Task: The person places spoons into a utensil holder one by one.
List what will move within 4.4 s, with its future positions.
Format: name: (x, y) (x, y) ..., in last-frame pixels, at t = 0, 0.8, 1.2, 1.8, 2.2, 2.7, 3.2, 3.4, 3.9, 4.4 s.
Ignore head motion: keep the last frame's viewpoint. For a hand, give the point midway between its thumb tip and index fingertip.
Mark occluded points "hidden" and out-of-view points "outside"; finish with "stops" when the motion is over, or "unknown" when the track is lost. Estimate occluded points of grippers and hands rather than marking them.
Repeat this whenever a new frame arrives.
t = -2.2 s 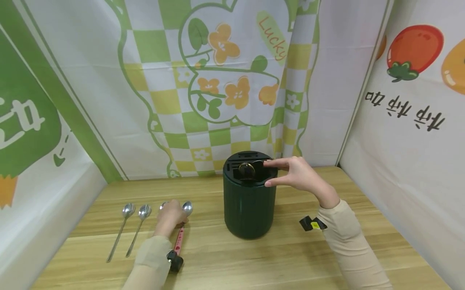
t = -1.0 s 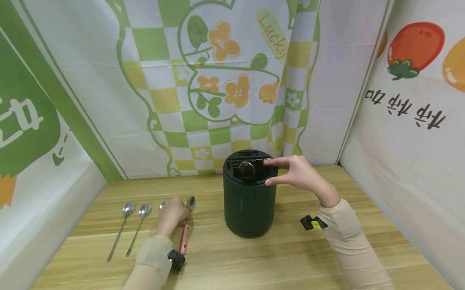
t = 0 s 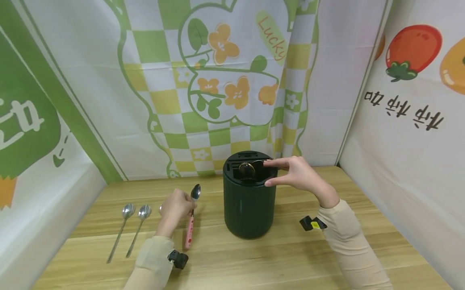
pink-handled spoon: (192, 216) (199, 201) (202, 191) (208, 178) (211, 165) (213, 155) (215, 147) (216, 146) (222, 141) (227, 140)
left hand: (190, 206) (197, 190) (200, 180) (205, 166) (207, 156) (209, 146) (210, 139) (211, 137) (217, 132) (221, 133)

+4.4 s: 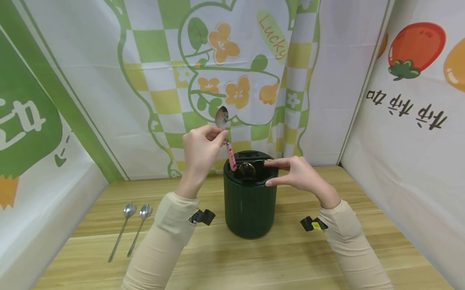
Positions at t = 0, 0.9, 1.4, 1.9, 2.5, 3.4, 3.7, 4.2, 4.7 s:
pink-handled spoon: (227, 139) (232, 146) (232, 150) (234, 155) (236, 161) hidden hidden hidden hidden
left hand: (221, 132) (228, 139) (227, 143) (228, 148) (230, 153) (200, 165) (194, 171) (183, 181) (174, 195)

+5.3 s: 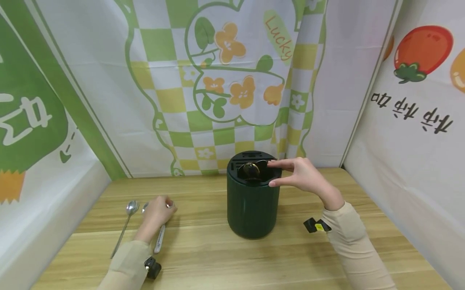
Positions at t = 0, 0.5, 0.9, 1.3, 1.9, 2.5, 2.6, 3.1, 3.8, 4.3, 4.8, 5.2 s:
white-handled spoon: (163, 228) (163, 227) (163, 227) (163, 227) (163, 227) (165, 226) (165, 225) (167, 224) (174, 221) (181, 216) (189, 209) (194, 202)
left hand: (169, 206) (163, 214) (161, 215) (160, 216) (161, 217) (162, 217) (162, 217) (165, 217) (167, 212) (178, 207) (186, 200) (192, 193)

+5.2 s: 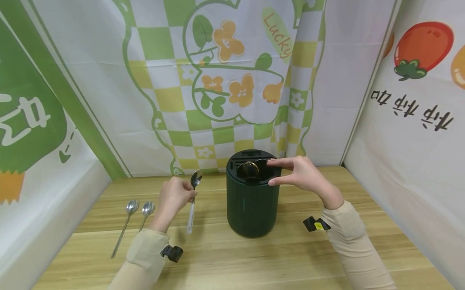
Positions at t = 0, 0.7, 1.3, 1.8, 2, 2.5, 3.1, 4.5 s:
white-handled spoon: (193, 201) (201, 190) (208, 181) (212, 175) (214, 172) (220, 164) (224, 156) (235, 150)
left hand: (191, 193) (198, 181) (205, 172) (209, 167) (212, 164) (218, 156) (220, 148) (229, 145)

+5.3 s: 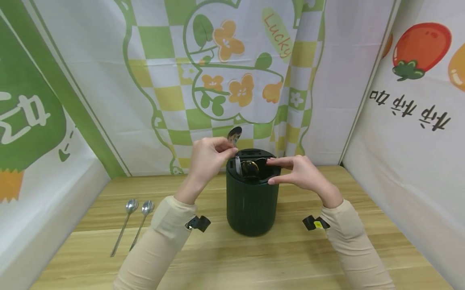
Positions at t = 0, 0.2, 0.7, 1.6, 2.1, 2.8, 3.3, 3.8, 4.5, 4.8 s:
white-handled spoon: (236, 155) (237, 158) (237, 161) (240, 163) (240, 167) stops
left hand: (230, 149) (232, 152) (233, 156) (231, 160) (210, 156) (182, 167) (165, 177) (154, 191) (144, 207) (141, 211)

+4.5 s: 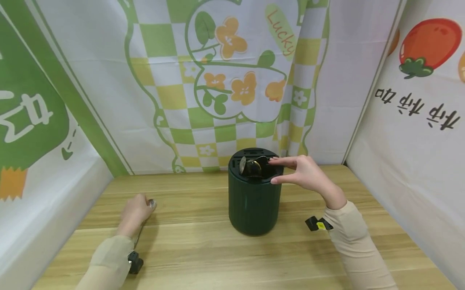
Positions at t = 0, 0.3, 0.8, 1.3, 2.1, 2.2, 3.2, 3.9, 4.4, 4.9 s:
all-steel spoon: (142, 226) (143, 225) (142, 225) (143, 225) (144, 224) (144, 224) (147, 222) (156, 215) (164, 208) (173, 201)
left hand: (146, 206) (143, 210) (140, 208) (139, 212) (138, 214) (139, 215) (142, 218) (151, 212) (158, 207) (168, 200)

